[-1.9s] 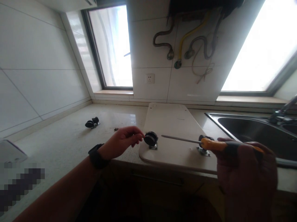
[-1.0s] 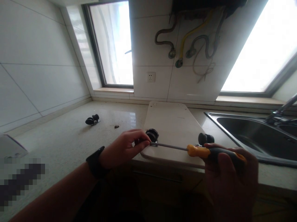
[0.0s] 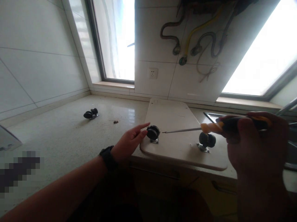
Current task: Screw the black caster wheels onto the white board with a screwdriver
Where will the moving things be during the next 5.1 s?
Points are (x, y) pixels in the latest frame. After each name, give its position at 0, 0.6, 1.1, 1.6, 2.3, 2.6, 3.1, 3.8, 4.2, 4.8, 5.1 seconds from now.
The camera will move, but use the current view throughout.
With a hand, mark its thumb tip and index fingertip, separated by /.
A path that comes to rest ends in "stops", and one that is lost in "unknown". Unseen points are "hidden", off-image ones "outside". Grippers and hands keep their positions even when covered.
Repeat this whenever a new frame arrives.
orange and black screwdriver: (204, 131) (188, 115) (178, 110) (166, 105) (166, 105) (158, 101) (148, 97) (149, 98) (146, 99) stops
white board: (176, 131) (176, 131) (176, 131) (176, 131) (176, 133) (172, 131) (165, 127) (163, 125) (160, 125) stops
black caster wheel: (153, 133) (152, 134) (152, 133) (152, 133) (152, 133) (145, 127) (139, 121) stops
left hand: (147, 131)/(150, 124) (149, 136)/(149, 128) (143, 131)/(145, 128) (142, 134)/(142, 150) (144, 143)/(133, 156) (139, 135)/(128, 146) (133, 127)/(125, 136) (132, 129)/(129, 133) (132, 127)/(126, 136) (132, 127)/(137, 133) (132, 127)/(137, 133)

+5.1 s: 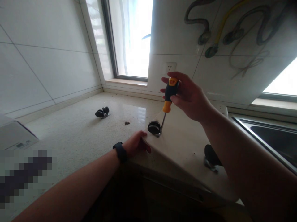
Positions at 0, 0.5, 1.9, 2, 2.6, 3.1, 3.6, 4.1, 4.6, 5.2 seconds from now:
left hand: (146, 133)/(151, 141) (146, 133)/(149, 142) (146, 133)/(148, 145) (146, 134)/(148, 145) (147, 133)/(149, 143) (146, 133)/(148, 145) (146, 134)/(149, 144) (146, 133)/(147, 145) stops
right hand: (170, 100)/(167, 76) (173, 92)/(169, 80) (163, 98)/(167, 82) (163, 96)/(170, 84) (164, 97)/(172, 86) (168, 99)/(169, 80) (171, 101)/(170, 79) (165, 99)/(164, 78) (162, 97)/(167, 84) (162, 96)/(165, 80)

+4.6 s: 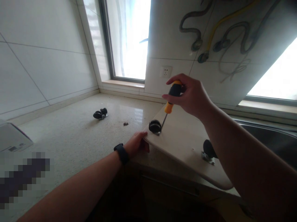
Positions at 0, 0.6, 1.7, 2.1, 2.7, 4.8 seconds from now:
orange and black screwdriver: (170, 104) (168, 101) (219, 143) (231, 153) (232, 159) hidden
white board: (186, 137) (186, 136) (187, 132) (184, 129) (180, 130) (193, 131)
black caster wheel: (155, 127) (156, 126) (153, 124) (151, 121) (145, 117) (160, 104)
left hand: (146, 132)/(147, 146) (146, 132)/(149, 146) (145, 127)/(144, 137) (146, 126)/(152, 141) (190, 210)/(177, 197) (158, 146)/(160, 145)

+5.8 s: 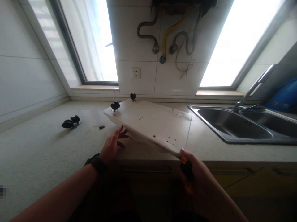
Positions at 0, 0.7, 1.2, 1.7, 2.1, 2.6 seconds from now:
orange and black screwdriver: (188, 179) (191, 170) (190, 165) (186, 167) (185, 167) (200, 153)
black caster wheel: (133, 97) (139, 96) stops
left hand: (119, 128)/(123, 126) (130, 136)/(124, 123) stops
right hand: (180, 148)/(177, 160) (186, 143)/(185, 149) (182, 143)/(184, 147) (171, 165)/(175, 170) (170, 169)/(172, 167) (194, 132)/(196, 132)

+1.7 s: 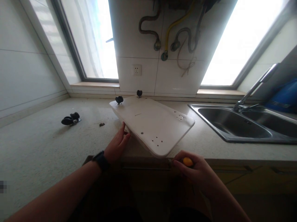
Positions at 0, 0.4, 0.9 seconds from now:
orange and black screwdriver: (187, 164) (186, 164) (201, 151)
right hand: (172, 162)/(176, 167) (171, 166)/(173, 164) (195, 129)/(197, 130)

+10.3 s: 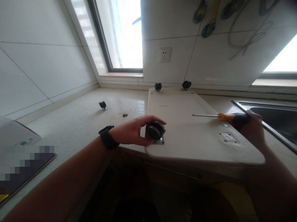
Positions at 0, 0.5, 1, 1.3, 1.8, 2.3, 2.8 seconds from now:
orange and black screwdriver: hidden (226, 118) (265, 93) (174, 124) stops
white board: hidden (190, 122) (185, 119) (183, 110) (180, 108) stops
black caster wheel: (187, 85) (187, 85) (185, 78) (182, 79) stops
black caster wheel: (156, 131) (156, 131) (161, 132) (162, 134) (163, 137) stops
left hand: (154, 143)/(166, 125) (153, 141)/(165, 121) (149, 125)/(142, 112) (153, 129)/(146, 116) stops

